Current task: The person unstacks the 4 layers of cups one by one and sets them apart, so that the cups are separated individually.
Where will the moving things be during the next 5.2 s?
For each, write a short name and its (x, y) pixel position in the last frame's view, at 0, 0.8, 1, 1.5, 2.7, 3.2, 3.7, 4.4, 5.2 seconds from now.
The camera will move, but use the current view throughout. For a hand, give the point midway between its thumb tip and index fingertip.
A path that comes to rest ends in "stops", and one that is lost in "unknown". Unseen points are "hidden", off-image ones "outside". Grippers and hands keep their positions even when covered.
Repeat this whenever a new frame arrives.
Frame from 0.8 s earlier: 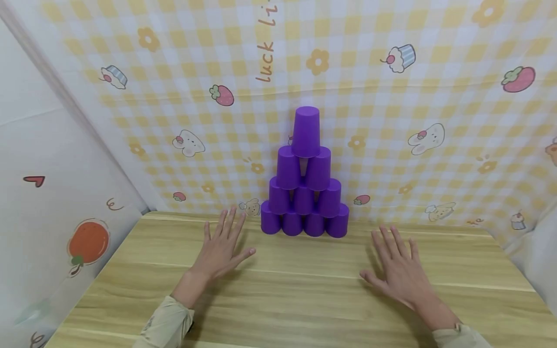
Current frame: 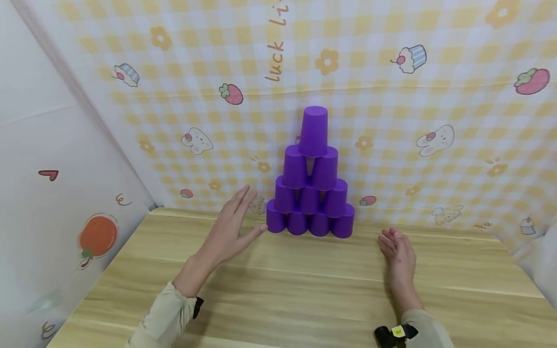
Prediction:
purple plastic cup: (314, 132) (314, 132) (314, 132) (314, 132) (316, 132) (318, 131) (317, 130) (319, 131) (270, 119)
left hand: (257, 209) (278, 150) (284, 131) (305, 101) (314, 108) (318, 107) (315, 107) (316, 112) (265, 100)
right hand: (392, 232) (355, 227) (352, 225) (347, 225) (342, 227) stops

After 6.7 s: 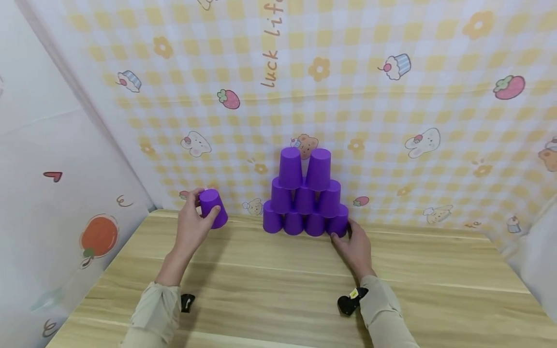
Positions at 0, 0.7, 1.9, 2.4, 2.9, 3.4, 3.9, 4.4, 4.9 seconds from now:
purple plastic cup: (214, 209) (220, 207) (227, 212) (226, 213) (224, 213) (228, 211) stops
left hand: (206, 199) (212, 199) (221, 207) (220, 208) (218, 205) (222, 170) (263, 146) (283, 149) (288, 154)

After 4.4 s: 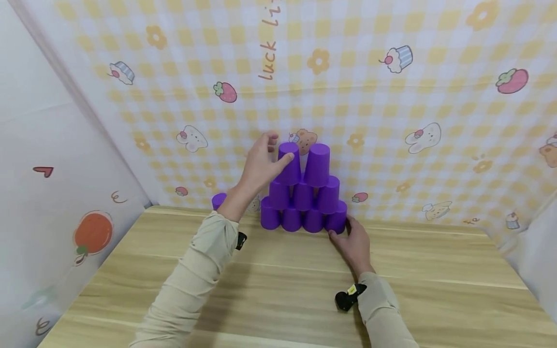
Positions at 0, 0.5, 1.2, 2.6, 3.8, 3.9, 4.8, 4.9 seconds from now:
purple plastic cup: (289, 164) (290, 163) (289, 163) (277, 154) (241, 152) (237, 153) (205, 159) (201, 160)
left hand: (282, 144) (287, 149) (286, 150) (274, 142) (235, 140) (231, 140) (196, 148) (192, 149)

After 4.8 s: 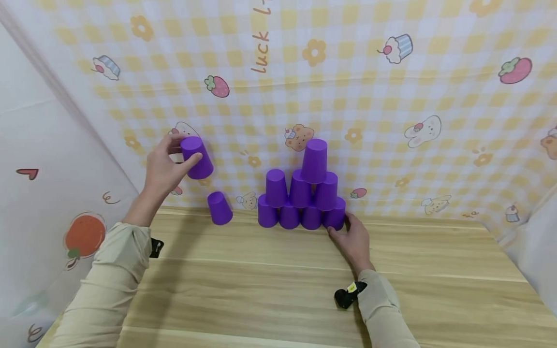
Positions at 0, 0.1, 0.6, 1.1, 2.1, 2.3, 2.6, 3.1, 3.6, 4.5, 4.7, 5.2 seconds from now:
purple plastic cup: (198, 158) (194, 158) (184, 173) (185, 184) (198, 204) (198, 204) (198, 207) stops
left hand: (188, 145) (184, 147) (172, 160) (172, 174) (186, 198) (188, 199) (190, 202) (191, 201) (175, 187) (221, 152) (238, 150) (281, 148)

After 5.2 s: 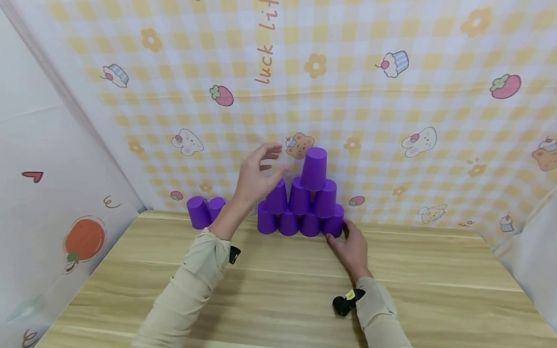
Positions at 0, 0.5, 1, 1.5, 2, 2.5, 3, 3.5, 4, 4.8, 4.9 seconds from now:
purple plastic cup: (314, 169) (314, 169) (315, 169) (314, 168) (310, 164) (289, 172) (252, 187) (227, 200) (209, 208) (183, 218) (181, 218)
left hand: (282, 155) (305, 155) (311, 153) (315, 154) (311, 152) (285, 162) (245, 178) (219, 191) (203, 200) (173, 210) (171, 211)

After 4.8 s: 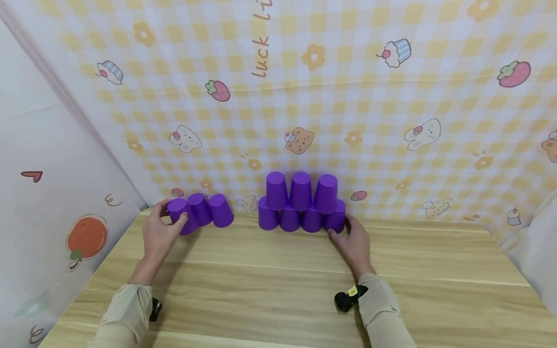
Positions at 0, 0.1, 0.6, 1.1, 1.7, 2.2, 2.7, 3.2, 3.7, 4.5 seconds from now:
left hand: (172, 208) (171, 209) (167, 212) (171, 208) (176, 204) (177, 204) (179, 177) (246, 173) (271, 178) (271, 177)

